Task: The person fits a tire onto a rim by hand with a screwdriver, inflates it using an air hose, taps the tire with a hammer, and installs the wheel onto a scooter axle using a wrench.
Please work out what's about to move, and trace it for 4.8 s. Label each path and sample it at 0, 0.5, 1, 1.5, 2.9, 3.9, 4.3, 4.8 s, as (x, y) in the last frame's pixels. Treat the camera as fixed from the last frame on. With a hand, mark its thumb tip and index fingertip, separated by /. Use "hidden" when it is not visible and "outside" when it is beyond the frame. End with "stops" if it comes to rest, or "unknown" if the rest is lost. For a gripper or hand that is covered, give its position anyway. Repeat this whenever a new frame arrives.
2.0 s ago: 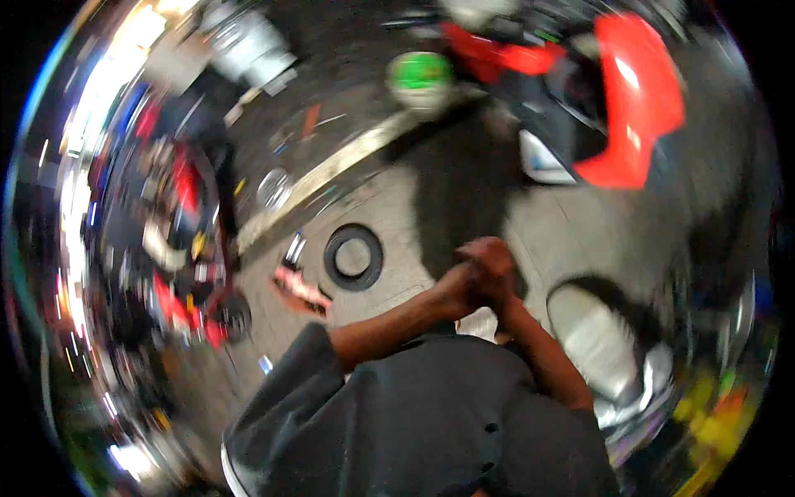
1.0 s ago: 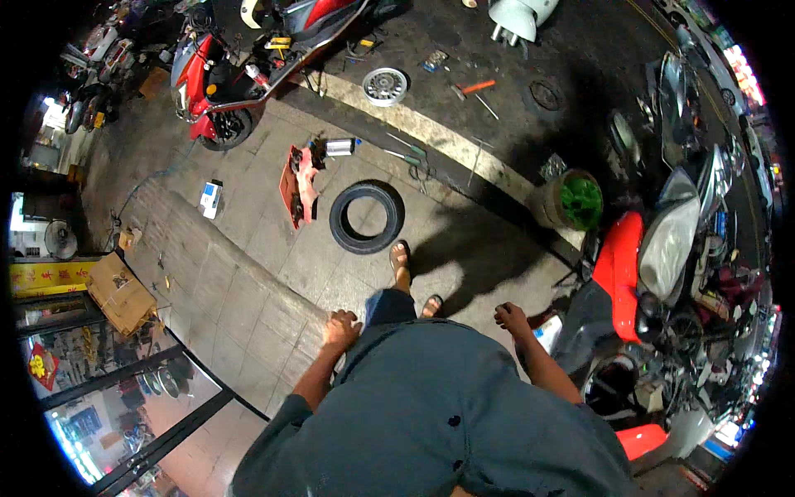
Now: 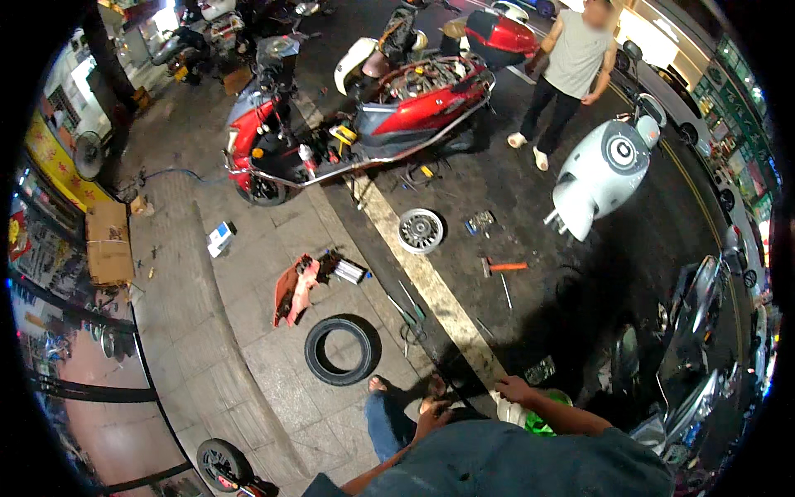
black rubber tire: (339, 350) (339, 350) (339, 350) (339, 350) (327, 341) (343, 300) (391, 256) (427, 272)
silver wheel rim: (420, 230) (420, 230) (420, 230) (417, 227) (390, 319) stops
left hand: (447, 407)/(445, 402) (381, 423)/(381, 422) (369, 371)/(371, 371) (343, 341)/(338, 336) (311, 364)/(310, 366) (348, 295)/(334, 290) (396, 287)/(383, 268) (378, 312)/(370, 309)
right hand: (495, 386)/(498, 391) (421, 406)/(422, 412) (435, 316)/(439, 316) (409, 248)/(413, 239) (392, 304)/(395, 307) (372, 289)/(371, 285) (403, 263)/(410, 251) (421, 258)/(432, 253)

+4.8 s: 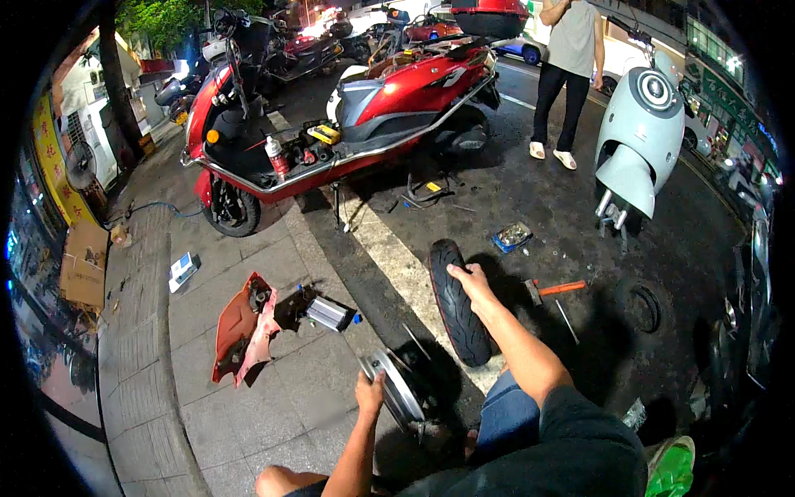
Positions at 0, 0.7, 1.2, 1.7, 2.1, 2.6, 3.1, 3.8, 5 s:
black rubber tire: (460, 303) (439, 310) (389, 370) (365, 398) (367, 402) (360, 417) (364, 423) (366, 417) (364, 412)
silver wheel rim: (397, 390) (391, 386) (367, 413) (363, 407) (359, 414) stops
green-handled screwdriver: (419, 344) (419, 344) (419, 344) (419, 344) (419, 344) (419, 344) (424, 352) (394, 340) (340, 404)
left hand: (382, 372)/(370, 369) (377, 354)/(371, 358) (343, 369)/(352, 365) (303, 434)/(321, 428) (311, 402)/(300, 409) (303, 422)/(293, 431) (305, 438)/(300, 447) (309, 434)/(308, 446) (306, 429)/(298, 432)
right hand: (448, 267)/(465, 266) (443, 267)/(438, 273) (354, 365)/(366, 336) (338, 452)/(331, 421) (345, 448)/(328, 428) (392, 354)/(396, 363) (425, 355)/(434, 344) (403, 338)/(406, 337) (367, 411)/(360, 406)

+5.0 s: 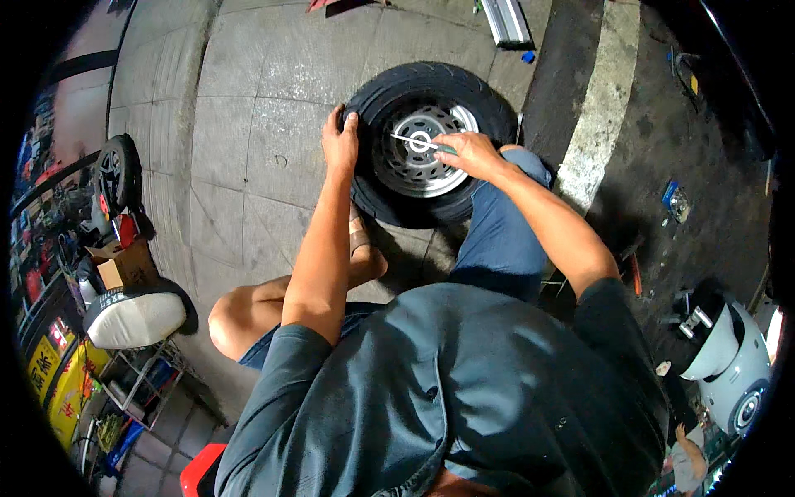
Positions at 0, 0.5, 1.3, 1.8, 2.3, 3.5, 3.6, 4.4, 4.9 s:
black rubber tire: (430, 144) (430, 141) (429, 128) (429, 131) (429, 123) (402, 127) (401, 124) (409, 138) (436, 146)
green-handled screwdriver: (429, 144) (429, 158) (411, 120) (444, 153) (438, 142) hidden hidden (442, 165) (437, 214)
left hand: (353, 114)/(340, 106) (353, 102)/(341, 114) (355, 83)/(350, 95) (355, 81)/(347, 92) (356, 73)/(348, 85) (345, 83)/(333, 85) (345, 90)/(329, 92) (363, 158)/(326, 152) (387, 166)/(348, 156)
right hand: (438, 156)/(436, 142) (427, 152)/(424, 163) (397, 104)/(395, 119) (447, 151)/(435, 163) (437, 154)/(430, 171) (431, 186)/(436, 183) (431, 185)/(436, 180) (452, 183)/(456, 168) (435, 234)/(439, 230)

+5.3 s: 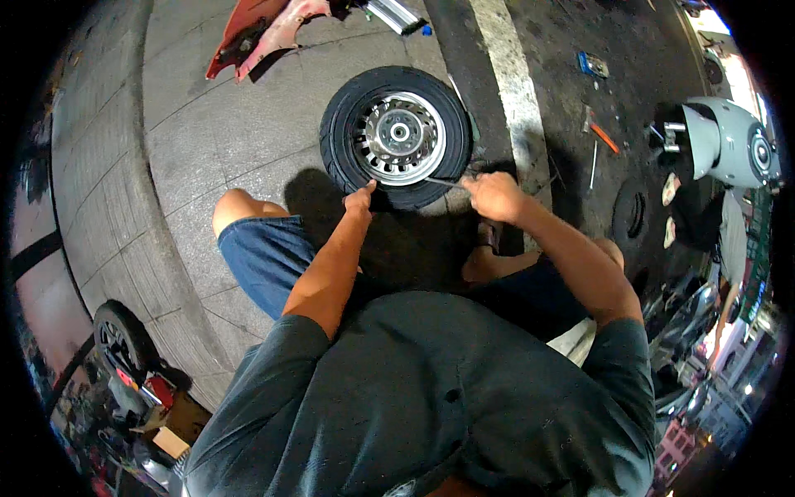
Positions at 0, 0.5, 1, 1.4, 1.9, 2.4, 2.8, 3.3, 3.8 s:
green-handled screwdriver: (457, 185) (468, 187) (469, 161) (408, 129) (393, 127) (355, 114) (364, 88) (406, 124) (381, 92)
left hand: (371, 175)/(353, 189) (341, 126)/(311, 134) (350, 166)/(312, 149) (347, 170)/(309, 154) (348, 154)/(312, 150) (342, 161)/(311, 153) (345, 153)/(312, 150) stops
right hand: (476, 195)/(471, 184) (478, 200)/(484, 186) (497, 160)/(491, 151) (425, 131)/(420, 133) (419, 133)/(407, 127) (349, 127)/(352, 114) (376, 54)/(377, 53) (449, 128)/(442, 122) (372, 95)/(377, 81)

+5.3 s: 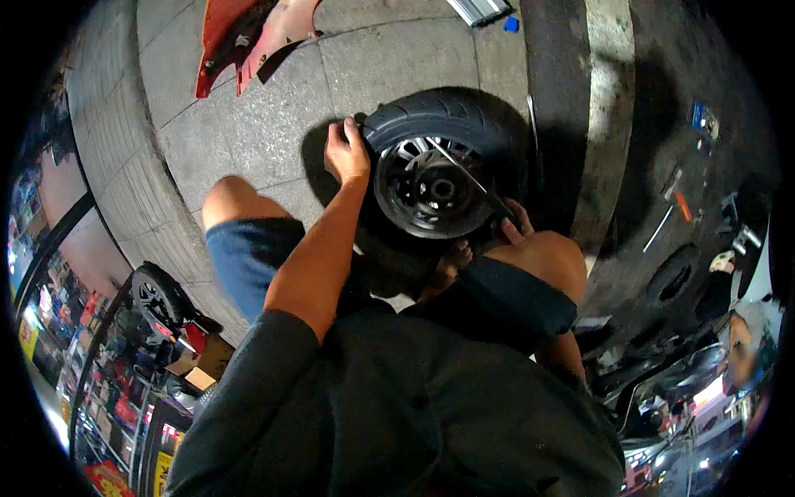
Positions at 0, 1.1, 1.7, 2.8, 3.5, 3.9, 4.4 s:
green-handled screwdriver: (475, 183) (443, 73) (451, 197) (435, 193) (449, 173) (496, 75) (460, 219)
left hand: (349, 121)/(346, 128) (357, 106)/(354, 110) (395, 88)/(386, 90) (391, 86)/(382, 89) (390, 84)/(380, 88) (420, 77)/(411, 75) (450, 78)/(435, 75)
right hand: (502, 224)/(503, 204) (439, 55)/(436, 52) (466, 211)/(440, 207) (438, 210)/(422, 222) (469, 157)/(459, 159) (526, 47)/(527, 32) (460, 240)/(444, 233)

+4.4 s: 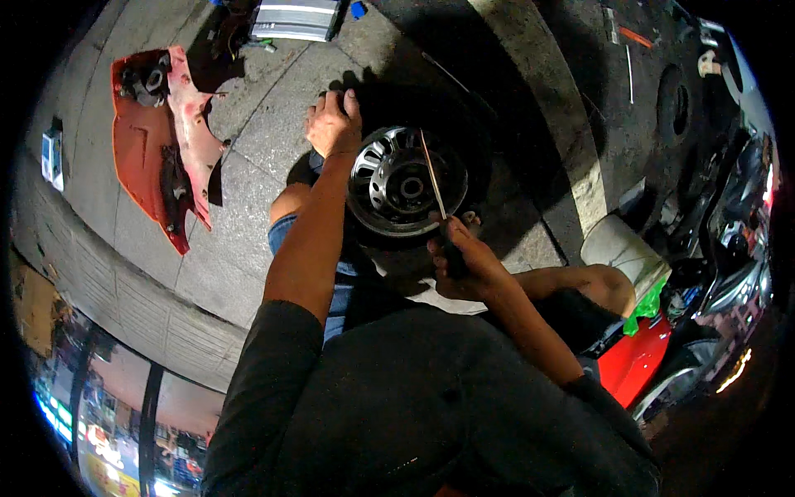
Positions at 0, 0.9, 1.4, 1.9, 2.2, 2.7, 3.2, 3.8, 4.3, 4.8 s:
black rubber tire: (409, 168) (408, 171) (407, 168) (408, 166) (408, 164) (406, 159) (411, 150) (400, 159) (404, 150) (405, 146)
green-handled screwdriver: (440, 205) (428, 193) (437, 189) (473, 87) (462, 66) (473, 108) (514, 187) (536, 171) (529, 171) hidden
left hand: (351, 93)/(339, 99) (350, 91)/(336, 93) (352, 89)/(338, 91) (359, 86)/(346, 88) (361, 87)/(349, 86) (373, 84)/(349, 81) (368, 136)/(341, 89) (349, 147)/(316, 101) (354, 140)/(317, 101) (343, 159)/(318, 136)
right hand: (450, 223)/(435, 224) (436, 208)/(423, 221) (456, 200)/(440, 208) (506, 61)/(485, 57) (496, 37)/(473, 33) (512, 77)/(495, 74) (522, 189)/(523, 168) (554, 179)/(550, 162) (537, 177)/(539, 164) (542, 229)/(545, 220)

